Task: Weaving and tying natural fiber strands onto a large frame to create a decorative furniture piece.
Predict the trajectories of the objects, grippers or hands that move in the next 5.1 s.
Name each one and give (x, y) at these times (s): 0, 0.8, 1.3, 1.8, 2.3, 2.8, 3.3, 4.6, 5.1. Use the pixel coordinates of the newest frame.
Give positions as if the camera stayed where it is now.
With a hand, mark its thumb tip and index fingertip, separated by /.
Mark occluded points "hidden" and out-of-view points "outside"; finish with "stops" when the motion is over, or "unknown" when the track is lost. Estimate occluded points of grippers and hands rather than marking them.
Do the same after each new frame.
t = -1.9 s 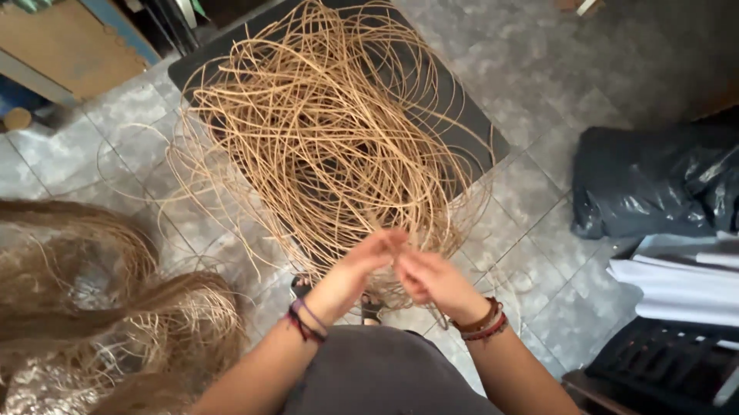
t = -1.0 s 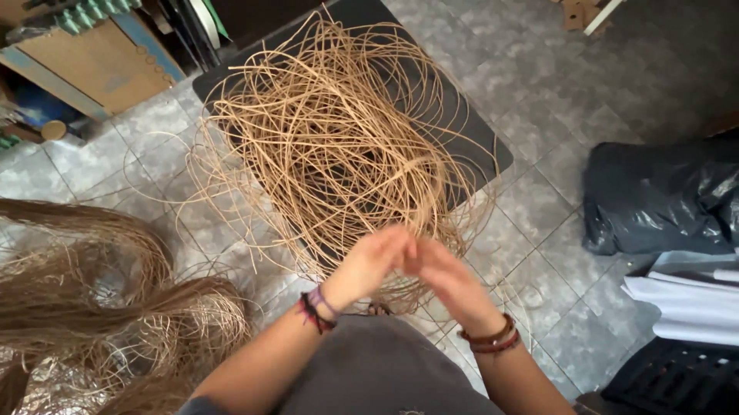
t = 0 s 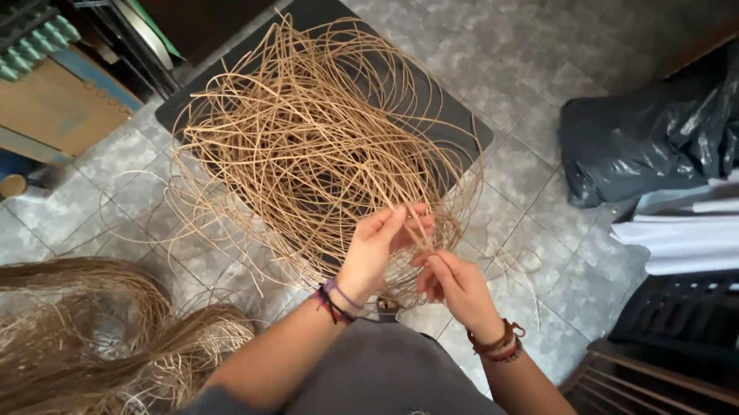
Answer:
tan fiber strand: (423, 240) (438, 246) (441, 329) outside outside outside outside outside outside
left hand: (402, 207)/(423, 204) (399, 222)/(412, 245) (393, 281)/(414, 271) outside outside outside outside outside outside
right hand: (432, 257)/(414, 267) (437, 268)/(435, 286) (453, 321)/(450, 331) (442, 386)/(441, 393) outside outside outside outside outside

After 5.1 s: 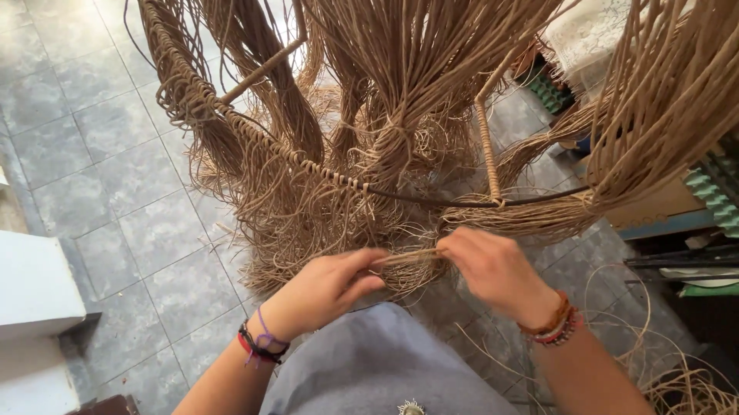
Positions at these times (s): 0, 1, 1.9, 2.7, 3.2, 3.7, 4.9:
tan fiber strand: (410, 256) (426, 226) (426, 243) (421, 238) (419, 243) (416, 239) (394, 221)
left hand: (384, 277)/(388, 258) (437, 283)/(421, 286) (392, 247)/(384, 235) (349, 187)/(356, 190) (359, 221)/(373, 210) (390, 223)/(405, 206) (307, 119)/(335, 166)
right hand: (445, 247)/(440, 252) (441, 259)/(424, 257) (435, 235)/(430, 240) (426, 242)/(422, 244) (422, 252)/(414, 253) (417, 252)/(406, 252) (410, 255)/(401, 242)

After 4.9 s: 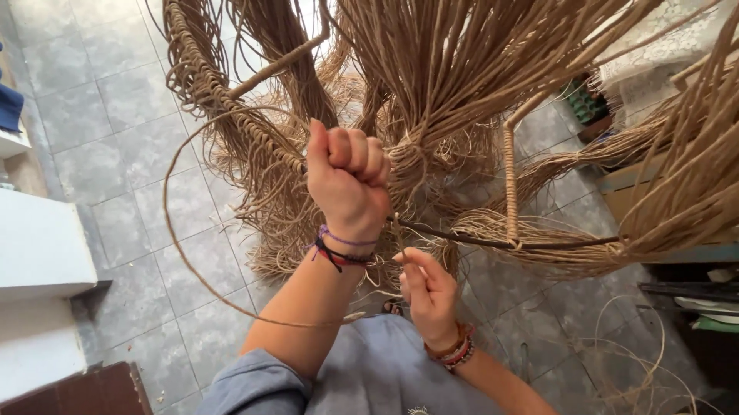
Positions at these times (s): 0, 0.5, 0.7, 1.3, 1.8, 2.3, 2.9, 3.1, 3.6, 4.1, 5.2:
tan fiber strand: (397, 234) (385, 232) (377, 231) (359, 215) hidden hidden hidden hidden hidden hidden hidden
left hand: (314, 123)/(340, 174) (332, 262)/(344, 301) (326, 234)/(333, 278) (347, 241)/(331, 261) (389, 286)/(407, 274) outside outside outside outside outside outside
right hand: (412, 268)/(404, 253) (381, 281)/(382, 281) (401, 254)/(402, 235) (405, 210)/(412, 211) (440, 316)/(443, 283) outside outside outside outside outside outside

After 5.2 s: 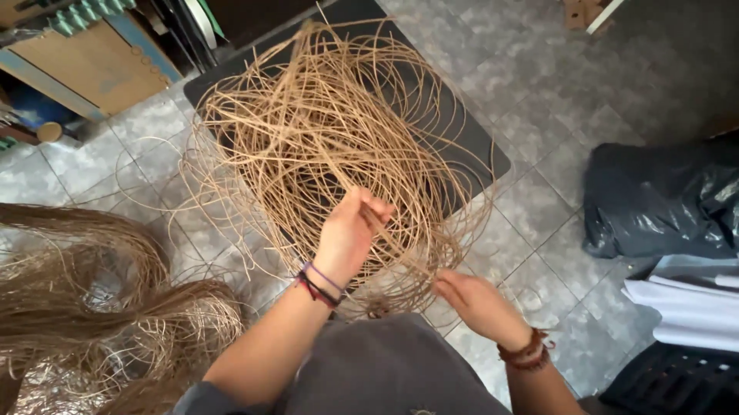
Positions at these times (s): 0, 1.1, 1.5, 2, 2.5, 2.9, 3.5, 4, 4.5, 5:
tan fiber strand: (395, 244) (430, 267) (465, 256) (436, 325) (371, 363) outside outside outside outside outside
left hand: (356, 186)/(373, 201) (416, 226)/(441, 220) (433, 270)/(452, 267) (380, 274)/(400, 268) (302, 345)/(319, 332) outside/(271, 409) outside outside outside outside
right hand: (433, 285)/(439, 297) (434, 309)/(443, 318) (480, 241)/(473, 264) (458, 345)/(476, 354) (403, 362)/(399, 364) (321, 390)/(317, 399) outside outside outside outside

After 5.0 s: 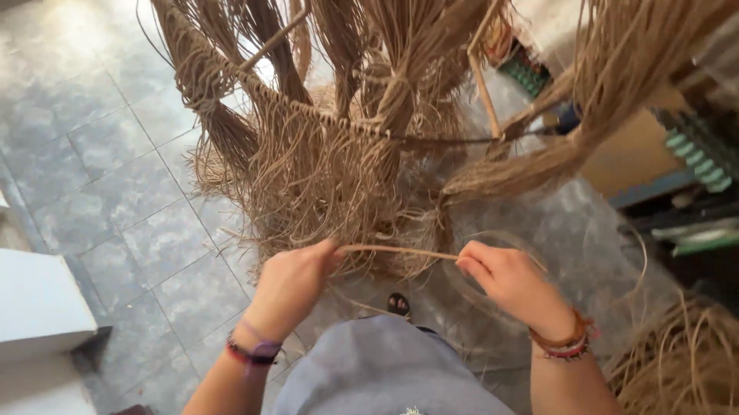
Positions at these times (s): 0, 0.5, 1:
tan fiber strand: (404, 250) (422, 216) (415, 204)
left hand: (335, 261)/(333, 256) (372, 242)/(376, 233) (369, 210)/(376, 207)
right hand: (463, 259)/(469, 271) (468, 212)/(476, 221) (460, 202)/(469, 217)

